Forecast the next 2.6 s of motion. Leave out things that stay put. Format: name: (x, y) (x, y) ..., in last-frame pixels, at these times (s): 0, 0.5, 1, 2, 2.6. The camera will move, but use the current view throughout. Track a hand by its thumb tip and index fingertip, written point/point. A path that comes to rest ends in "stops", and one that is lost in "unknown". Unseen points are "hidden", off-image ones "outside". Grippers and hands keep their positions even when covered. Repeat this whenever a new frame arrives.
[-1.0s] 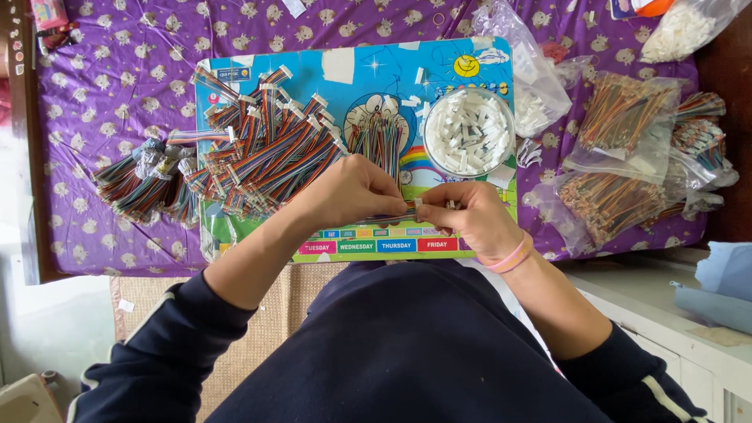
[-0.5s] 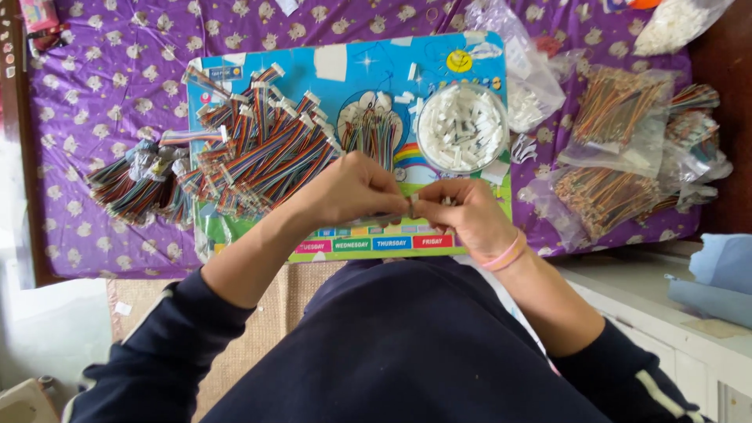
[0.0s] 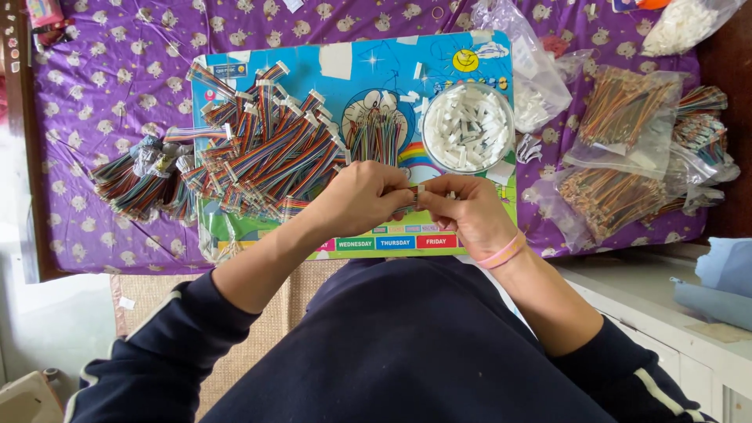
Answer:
rainbow ribbon cable with white connector: (367, 207) (356, 197) (348, 194) (350, 168) (348, 178)
left hand: (409, 194)/(410, 210) (408, 184)/(399, 198) (407, 190)/(397, 193) (398, 169)/(392, 174) (398, 172)/(394, 172)
right hand: (420, 198)/(420, 192) (418, 184)/(418, 177) (413, 185)/(412, 178) (416, 163)/(413, 162) (412, 168)/(409, 164)

